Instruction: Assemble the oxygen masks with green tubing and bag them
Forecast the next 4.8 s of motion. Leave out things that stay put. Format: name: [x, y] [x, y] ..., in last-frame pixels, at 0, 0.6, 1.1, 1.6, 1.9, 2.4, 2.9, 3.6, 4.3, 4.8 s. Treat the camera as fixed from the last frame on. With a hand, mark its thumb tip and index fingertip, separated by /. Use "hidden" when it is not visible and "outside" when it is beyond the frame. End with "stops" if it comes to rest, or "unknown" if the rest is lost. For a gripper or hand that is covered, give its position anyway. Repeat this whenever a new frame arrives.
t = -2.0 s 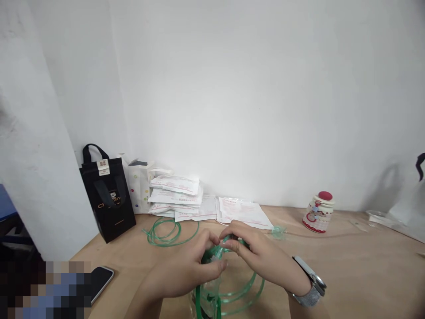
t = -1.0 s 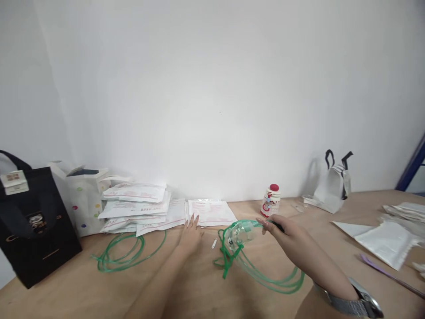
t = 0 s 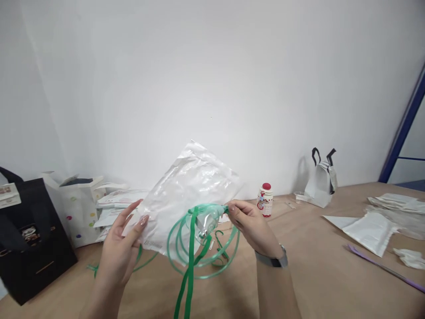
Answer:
oxygen mask with coiled green tubing: [203, 237] [170, 271] [209, 230] [178, 246] [175, 282] [177, 273] [225, 192] [197, 248] [165, 285] [227, 197]
clear and white plastic pouch: [186, 199] [156, 226] [156, 246] [165, 208] [180, 237] [163, 277] [174, 265] [137, 211] [163, 252] [158, 246]
left hand: [148, 216]/[141, 202] [140, 232]/[143, 221] [149, 224]/[146, 220] [137, 218]/[126, 210] [157, 227]/[143, 203] [163, 248]/[165, 241] [166, 237]/[165, 246] [108, 220]/[114, 214] [170, 242]/[169, 248] [175, 245]/[169, 236]
right hand: [229, 204]/[226, 214] [184, 238]/[181, 246] [238, 201]/[234, 209] [200, 214]/[198, 222] [189, 243]/[189, 254] [195, 234]/[194, 241] [255, 192]/[249, 201] [221, 209]/[217, 213] [185, 243]/[183, 253] [259, 197]/[249, 210]

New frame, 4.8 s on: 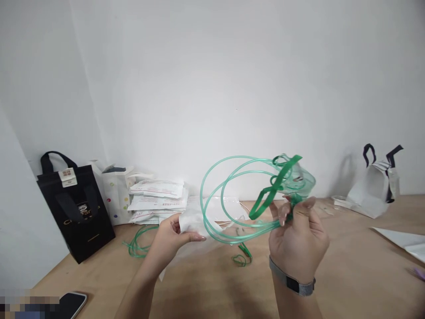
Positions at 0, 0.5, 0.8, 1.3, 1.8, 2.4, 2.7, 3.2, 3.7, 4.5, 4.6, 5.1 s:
oxygen mask with coiled green tubing: [262, 193] [279, 185] [248, 192] [222, 207] [222, 211] [215, 219] [220, 232] [220, 246] [222, 274] [218, 272] [218, 272] [205, 280]
clear and white plastic pouch: [189, 235] [193, 243] [202, 249] [195, 263] [192, 270] [185, 273] [179, 274] [174, 284] [174, 285] [169, 288] [171, 288] [168, 291]
left hand: [204, 237]/[197, 227] [201, 234]/[196, 223] [194, 226]/[192, 222] [185, 217]/[189, 220] [182, 214]/[185, 229] [178, 214]/[180, 229] [175, 216]/[177, 231] [181, 225]/[181, 242] [187, 239]/[180, 258] [189, 236]/[182, 257] [190, 239]/[183, 261] [191, 234]/[199, 241]
right hand: [306, 197]/[292, 210] [319, 199]/[301, 209] [291, 192]/[279, 205] [257, 191]/[256, 208] [255, 191]/[258, 209] [243, 200]/[240, 209] [243, 210]/[260, 225] [237, 214]/[241, 231] [241, 241]/[246, 254] [223, 228]/[242, 245] [222, 228]/[241, 242] [207, 241]/[224, 253]

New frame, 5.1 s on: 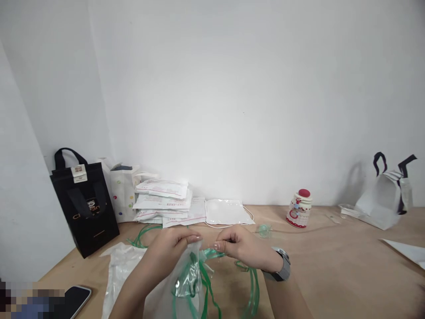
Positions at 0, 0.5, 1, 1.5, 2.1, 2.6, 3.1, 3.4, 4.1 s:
oxygen mask with coiled green tubing: [211, 282] [209, 277] [216, 264] [204, 284] [207, 284] [198, 263] [213, 272] [202, 238] [212, 246]
clear and white plastic pouch: [174, 291] [172, 289] [183, 291] [184, 288] [187, 289] [172, 281] [189, 291] [186, 281] [208, 260]
left hand: [198, 236]/[205, 243] [193, 232]/[189, 249] [193, 224]/[194, 238] [199, 227]/[202, 240] [202, 237]/[205, 256] [193, 221]/[201, 231] [211, 255]/[219, 230] [200, 233]/[204, 223] [193, 228]/[195, 211]
right hand: [213, 243]/[231, 257] [208, 231]/[218, 248] [222, 215]/[234, 234] [206, 239]/[220, 257] [212, 232]/[217, 240] [198, 239]/[197, 255] [209, 225]/[213, 237] [220, 223]/[216, 208] [242, 211]/[231, 198]

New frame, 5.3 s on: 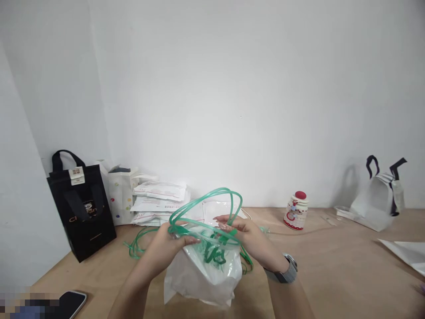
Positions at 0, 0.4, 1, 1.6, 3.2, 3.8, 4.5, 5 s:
oxygen mask with coiled green tubing: [207, 230] [213, 241] [208, 255] [209, 233] [194, 249] [191, 265] [197, 248] [218, 262]
clear and white plastic pouch: [203, 275] [207, 273] [190, 288] [192, 285] [206, 292] [213, 294] [210, 291] [211, 285]
left hand: [198, 237]/[200, 227] [199, 238]/[201, 230] [197, 249]/[198, 228] [196, 237]/[194, 213] unknown
right hand: [221, 226]/[217, 237] [228, 243]/[232, 258] [216, 270]/[208, 264] [234, 214]/[227, 207] [217, 230]/[217, 242] [215, 234]/[216, 246] [220, 228]/[223, 241] [227, 219]/[224, 229]

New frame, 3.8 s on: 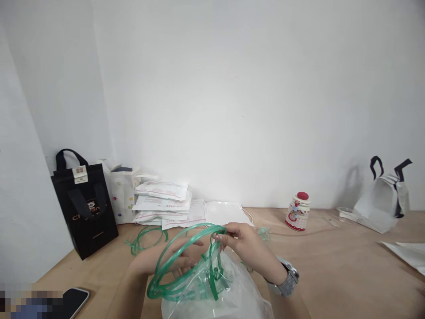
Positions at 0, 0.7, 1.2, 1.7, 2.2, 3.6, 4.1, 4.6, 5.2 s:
oxygen mask with coiled green tubing: [191, 264] [197, 247] [218, 262] [225, 262] [221, 249] [188, 265] [182, 286] [210, 295] [214, 306]
clear and white plastic pouch: [212, 292] [210, 290] [211, 284] [236, 286] [238, 282] [192, 285] [218, 291] [212, 286] [199, 287]
right hand: [216, 233]/[217, 246] [221, 227]/[223, 241] [227, 219]/[225, 229] [226, 217]/[225, 225] [226, 215]/[227, 224] [206, 241]/[203, 241] [195, 266]/[174, 256] [212, 258]/[212, 275] [199, 270]/[194, 280]

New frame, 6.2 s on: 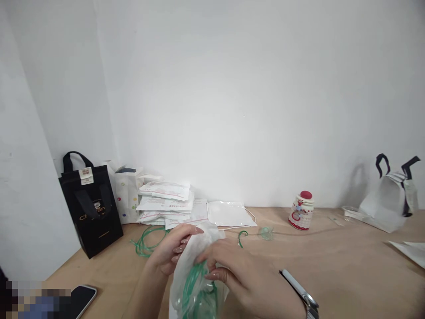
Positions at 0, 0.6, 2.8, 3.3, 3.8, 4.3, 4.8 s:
oxygen mask with coiled green tubing: [198, 292] [221, 286] hidden hidden hidden hidden hidden
clear and white plastic pouch: [196, 276] [226, 271] [183, 190] [168, 187] stops
green elastic strap: [242, 238] [242, 238] [242, 238] [242, 238] [242, 238] [223, 272] [207, 297]
right hand: [216, 268]/[208, 276] [245, 216]/[244, 224] [196, 192]/[185, 186] [163, 188]/[162, 181] [191, 203]/[188, 195] [220, 272]/[216, 255] [259, 237]/[254, 235]

